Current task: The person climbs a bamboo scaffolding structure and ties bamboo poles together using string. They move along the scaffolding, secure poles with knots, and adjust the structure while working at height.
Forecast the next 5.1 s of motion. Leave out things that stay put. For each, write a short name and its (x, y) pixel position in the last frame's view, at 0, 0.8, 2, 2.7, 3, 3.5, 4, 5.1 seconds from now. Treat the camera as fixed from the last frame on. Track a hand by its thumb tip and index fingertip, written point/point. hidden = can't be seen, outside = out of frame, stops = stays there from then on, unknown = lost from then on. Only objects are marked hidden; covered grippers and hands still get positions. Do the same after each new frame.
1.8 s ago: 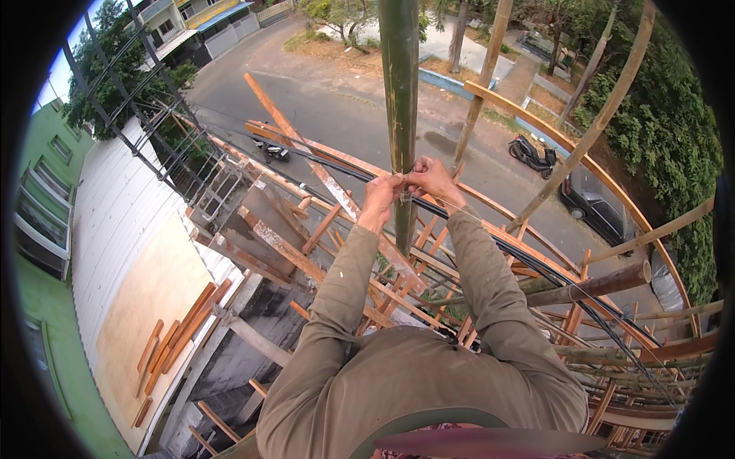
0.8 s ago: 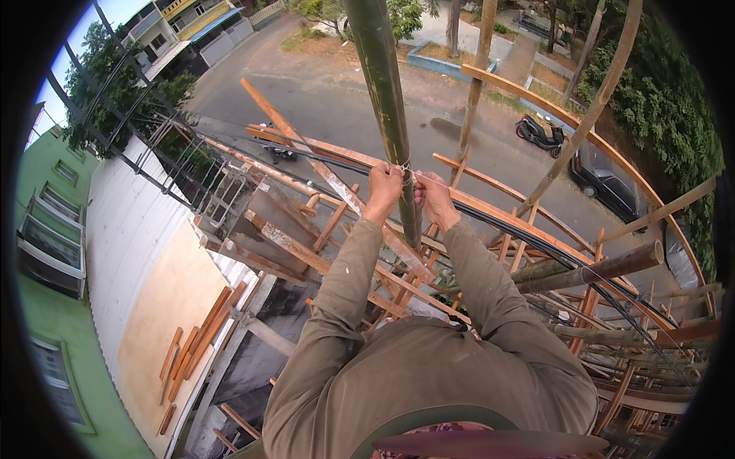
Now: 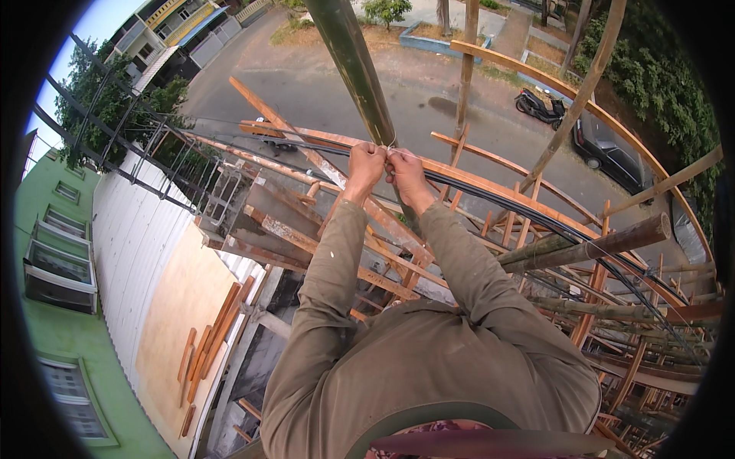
thin white string: (388, 149) (389, 149) (394, 153) (391, 151) (394, 153) (401, 149) (394, 145) (404, 143)
left hand: (383, 146)/(381, 156) (384, 147)/(382, 157) (379, 145)/(374, 156) (380, 146)/(376, 157) (384, 148)/(382, 156) (393, 153)/(393, 156) (395, 148)/(386, 131) (399, 137)/(403, 117)
right hand: (389, 151)/(385, 154) (390, 155)/(386, 158) (371, 154)/(362, 155) (370, 155)/(366, 153) (388, 185)/(385, 184) (443, 234)/(441, 235) (481, 180)/(481, 172) (463, 153)/(469, 150)

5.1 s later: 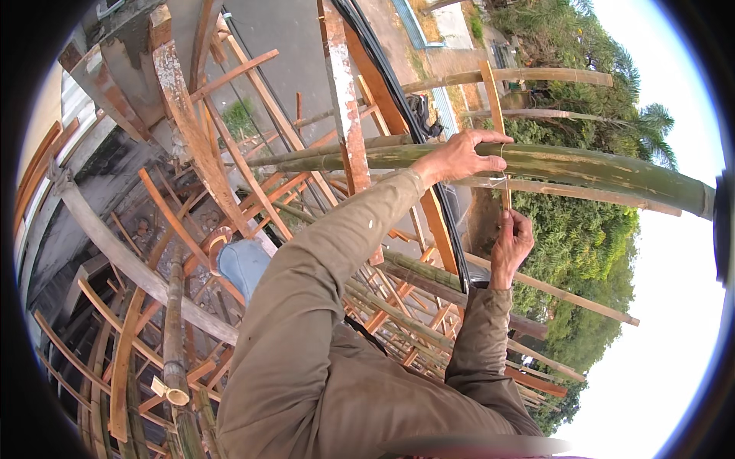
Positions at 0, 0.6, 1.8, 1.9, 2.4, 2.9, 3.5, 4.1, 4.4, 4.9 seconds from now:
thin white string: (503, 176) (503, 177) (479, 170) stops
left hand: (507, 168)/(508, 143) (509, 170)/(509, 144) (465, 119)/(464, 105) (464, 118)/(462, 102) (457, 109)/(455, 92) (506, 254)/(526, 248) (482, 350)/(487, 348) (409, 330)/(409, 322) (434, 317)/(436, 313) (465, 333)/(469, 329)
right hand: (506, 214)/(506, 213) (507, 214)/(507, 214) (492, 299)/(497, 299) (491, 305)/(497, 306) (461, 348)/(468, 350) (481, 437)/(489, 443) outside outside outside outside

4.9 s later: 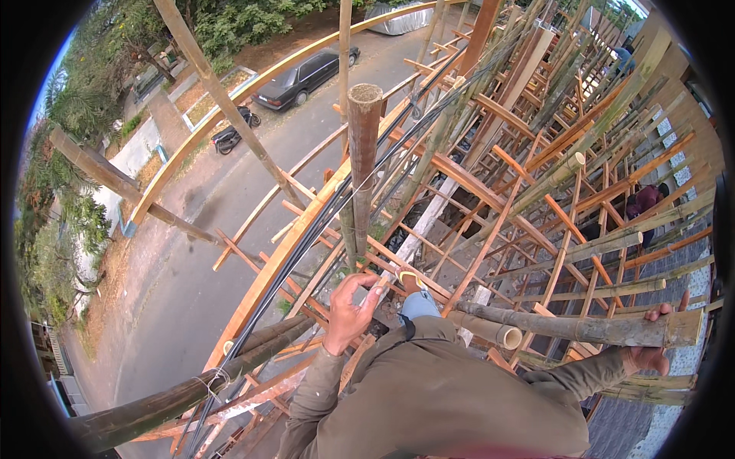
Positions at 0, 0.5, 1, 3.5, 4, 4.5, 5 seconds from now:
left hand: (378, 287)/(373, 278) (431, 95)/(407, 64) (408, 97)/(379, 70) unknown
right hand: (659, 378)/(680, 293) (658, 376)/(679, 302) (658, 371)/(670, 320) unknown

